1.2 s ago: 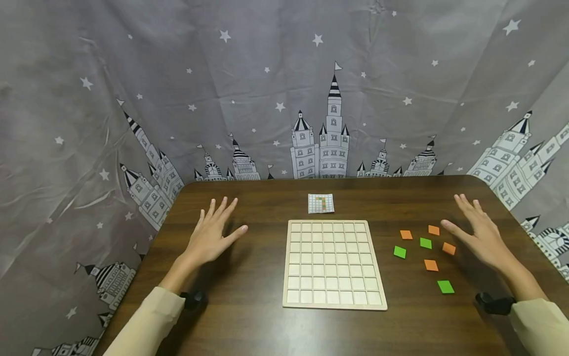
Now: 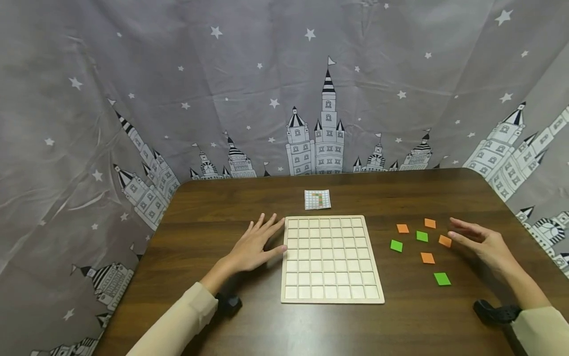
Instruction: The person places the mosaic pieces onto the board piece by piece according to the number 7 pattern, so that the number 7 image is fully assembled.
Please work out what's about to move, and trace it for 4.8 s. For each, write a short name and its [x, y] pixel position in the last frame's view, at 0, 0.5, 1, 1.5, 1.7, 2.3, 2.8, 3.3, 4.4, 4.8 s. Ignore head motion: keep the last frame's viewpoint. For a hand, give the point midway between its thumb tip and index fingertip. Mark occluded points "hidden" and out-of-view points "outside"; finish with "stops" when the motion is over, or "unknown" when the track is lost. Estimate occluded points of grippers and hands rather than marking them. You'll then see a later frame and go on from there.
orange square mosaic tile: [445, 241] [445, 241] [445, 239] [445, 239] [446, 237] [435, 224] [415, 214] [378, 207] [318, 221] [315, 227]
right hand: [439, 226] [435, 235] [434, 238] [435, 240] [436, 238] [424, 226] [403, 216] [366, 209] [308, 223] [303, 228]

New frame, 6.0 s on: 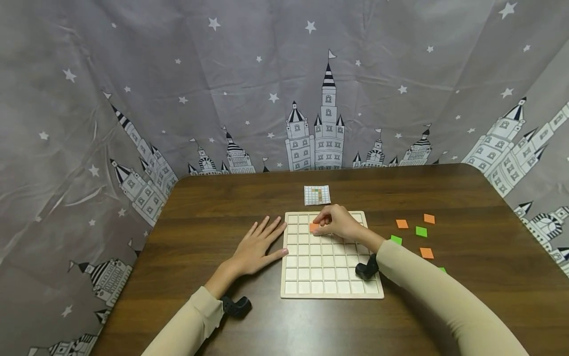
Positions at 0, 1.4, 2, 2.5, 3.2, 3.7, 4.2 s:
right hand: [303, 228] [368, 209] [404, 222] [414, 224] [414, 232] [414, 232] [418, 227]

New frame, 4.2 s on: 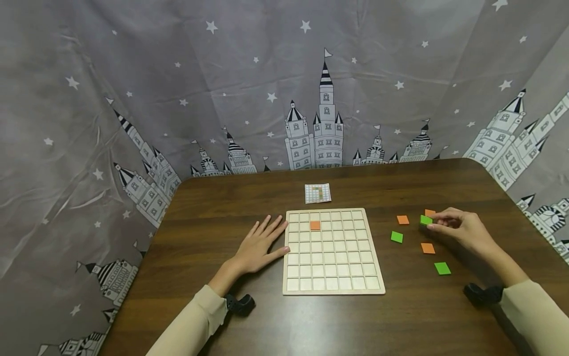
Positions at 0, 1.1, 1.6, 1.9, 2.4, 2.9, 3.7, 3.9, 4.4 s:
green square mosaic tile: [426, 221] [396, 213] [369, 212] [349, 214] [328, 218] [327, 221] stops
right hand: [418, 223] [386, 215] [360, 214] [340, 216] [320, 219] [318, 221] [317, 225] stops

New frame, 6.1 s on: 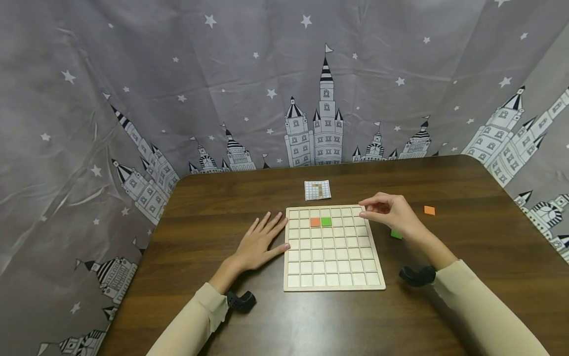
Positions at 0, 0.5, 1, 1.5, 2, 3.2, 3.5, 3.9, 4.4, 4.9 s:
orange square mosaic tile: [427, 244] [427, 244] [427, 244] [427, 244] [427, 244] [427, 243] [426, 240] [422, 231] [403, 224] [382, 217]
right hand: [349, 210] [392, 219] [414, 228] [417, 234] [418, 239] [417, 244] [417, 241] [413, 234] [393, 225] [373, 219]

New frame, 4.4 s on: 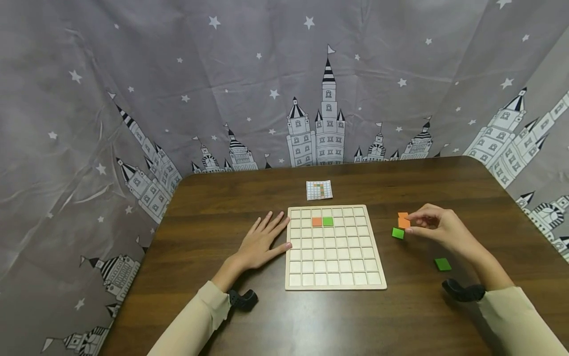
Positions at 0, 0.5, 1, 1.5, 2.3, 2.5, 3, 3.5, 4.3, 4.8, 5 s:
orange square mosaic tile: [405, 223] [384, 216] [362, 214] [345, 214] [340, 220] stops
right hand: [395, 225] [374, 219] [352, 216] [335, 216] [330, 221] [329, 221] [328, 222] [328, 222] [341, 214] [372, 221] [389, 227]

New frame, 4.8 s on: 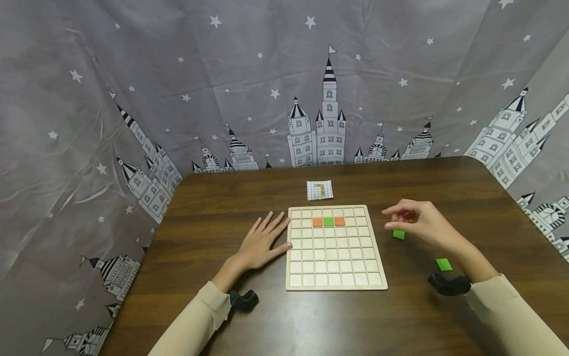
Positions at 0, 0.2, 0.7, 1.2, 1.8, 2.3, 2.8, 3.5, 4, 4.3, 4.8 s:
green square mosaic tile: [444, 264] [444, 264] [444, 264] [444, 264] [443, 264] [443, 264] [442, 263] [434, 250] [413, 239] [400, 232] [372, 226]
right hand: [373, 221] [390, 227] [424, 244] [433, 254] [433, 263] [434, 265] [433, 264] [424, 252] [405, 241] [391, 235] [363, 229]

